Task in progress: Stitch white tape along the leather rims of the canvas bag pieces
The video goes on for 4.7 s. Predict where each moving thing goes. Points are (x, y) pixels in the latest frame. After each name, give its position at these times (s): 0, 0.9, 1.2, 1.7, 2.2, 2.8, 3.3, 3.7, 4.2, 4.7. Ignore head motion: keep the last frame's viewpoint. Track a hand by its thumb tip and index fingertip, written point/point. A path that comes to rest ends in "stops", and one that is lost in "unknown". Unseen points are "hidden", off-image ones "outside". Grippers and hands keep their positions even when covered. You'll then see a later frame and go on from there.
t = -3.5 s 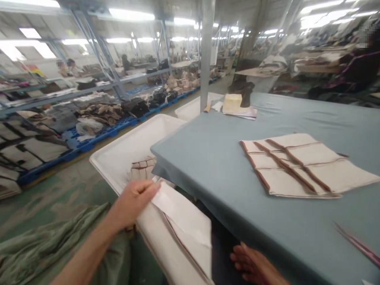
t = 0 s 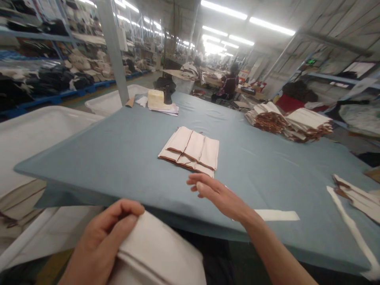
canvas bag piece with leather rim: hidden (207, 258) (215, 269) (225, 266) (219, 269) (210, 273) (211, 279) (203, 267) (202, 255) (203, 264)
right hand: (193, 187)/(190, 178) (213, 259)/(209, 258) (214, 265)/(218, 264) (220, 257)/(222, 257) (213, 261)/(222, 262) (211, 254)/(217, 266) (205, 266)/(214, 267) (205, 252)/(207, 256) (205, 268)/(206, 272) (216, 280)/(212, 272)

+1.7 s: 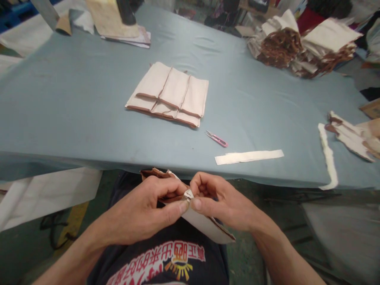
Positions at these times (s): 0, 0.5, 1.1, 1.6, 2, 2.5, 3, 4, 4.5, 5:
canvas bag piece with leather rim: (193, 211) (191, 214) (188, 213) (188, 217) (176, 209) (169, 202) (164, 211) (187, 199) (191, 194) (200, 190)
left hand: (186, 201)/(187, 213) (184, 200)/(178, 212) (171, 203)/(161, 225) (179, 209)/(164, 229) (171, 193)/(165, 216) (174, 198)/(166, 220) (174, 193)/(172, 215) (221, 190)/(214, 208) (212, 171)/(208, 183) (225, 160)/(221, 156)
right hand: (184, 206)/(194, 201) (179, 209)/(193, 206) (181, 200)/(186, 210) (172, 213)/(186, 210) (179, 198)/(181, 201) (178, 211)/(179, 213) (186, 220)/(184, 213) (224, 178)/(224, 178) (223, 157)/(224, 160) (233, 156)/(228, 161)

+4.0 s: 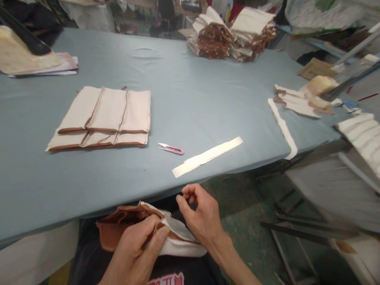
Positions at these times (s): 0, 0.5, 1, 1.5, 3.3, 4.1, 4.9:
canvas bag piece with leather rim: (156, 231) (161, 222) (172, 212) (173, 213) (172, 219) stops
white tape strip: (208, 156) (212, 153) (212, 153) (213, 153) hidden (182, 144) (175, 211)
left hand: (165, 224)/(162, 249) (158, 200)/(155, 216) (177, 176)/(177, 170) (178, 176)/(178, 166) (180, 181)/(183, 168) (190, 202)/(192, 211) (129, 217)/(159, 208)
right hand: (180, 198)/(182, 197) (180, 170)/(183, 172) (188, 167)/(186, 173) (185, 168)/(186, 172) unknown

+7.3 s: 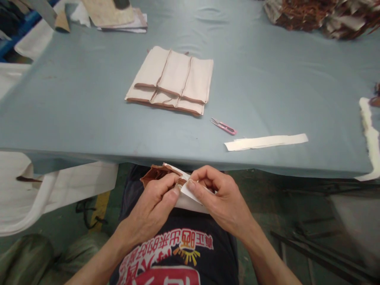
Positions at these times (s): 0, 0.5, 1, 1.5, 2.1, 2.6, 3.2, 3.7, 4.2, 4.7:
canvas bag piece with leather rim: (178, 192) (179, 195) (179, 196) (177, 197) (178, 197) (175, 188) (176, 204) (176, 203) (165, 203) (169, 208)
white tape strip: (190, 192) (182, 187) (174, 189) (169, 190) (174, 190) (175, 196) (181, 222) (189, 217) (165, 279) (165, 254)
left hand: (179, 185)/(183, 200) (172, 183)/(174, 198) (163, 184)/(165, 199) (158, 186)/(160, 198) (165, 183)/(164, 198) (159, 188)/(162, 203) (160, 200)/(152, 213) (169, 196)/(165, 205) (138, 217)/(136, 241) (133, 206)/(140, 213)
right hand: (188, 182)/(190, 189) (179, 178)/(182, 186) (170, 178)/(174, 186) (165, 179)/(170, 186) (169, 180)/(174, 187) (167, 184)/(176, 187) (161, 202)/(177, 201) (171, 182)/(188, 196) (102, 283)/(131, 200) (150, 203)/(163, 209)

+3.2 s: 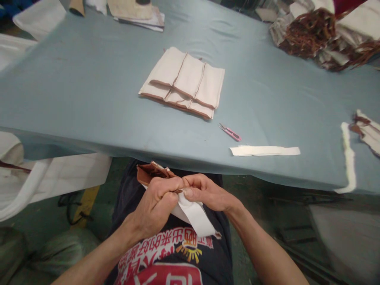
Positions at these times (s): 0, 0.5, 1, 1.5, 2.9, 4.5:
canvas bag piece with leather rim: (177, 202) (181, 203) (172, 214) (168, 218) (169, 212) (175, 232)
white tape strip: (197, 216) (205, 212) (206, 259) (195, 241) (194, 238) (207, 284)
left hand: (176, 194)/(169, 206) (186, 191)/(181, 199) (170, 205)/(169, 227) (161, 196)/(171, 202) (171, 187)/(158, 211) (138, 253)/(99, 283)
right hand: (181, 195)/(188, 197) (188, 177)/(201, 193) (161, 257)/(167, 188) (175, 195)/(188, 201) (188, 197)/(186, 205) (204, 197)/(196, 191)

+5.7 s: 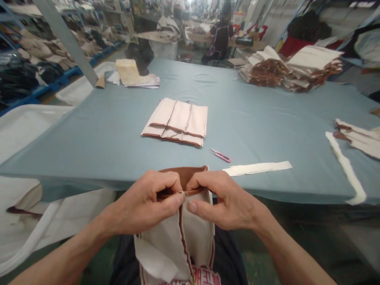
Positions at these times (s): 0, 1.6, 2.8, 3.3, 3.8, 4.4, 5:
canvas bag piece with leather rim: (176, 230) (166, 228) stops
white tape strip: (160, 261) (144, 262) (153, 255) (147, 261) (147, 265) (148, 264) (151, 262)
left hand: (179, 196)/(170, 208) (157, 203)/(168, 206) (166, 195)/(168, 203) (160, 197)/(160, 212) (163, 200)/(157, 215) (170, 200)/(167, 210) (169, 198)/(170, 207)
right hand: (183, 205)/(194, 203) (169, 200)/(177, 205) (185, 199)/(182, 206) (185, 204)/(182, 211) (184, 204)/(181, 212) (182, 201)/(180, 209) (183, 200)/(180, 207)

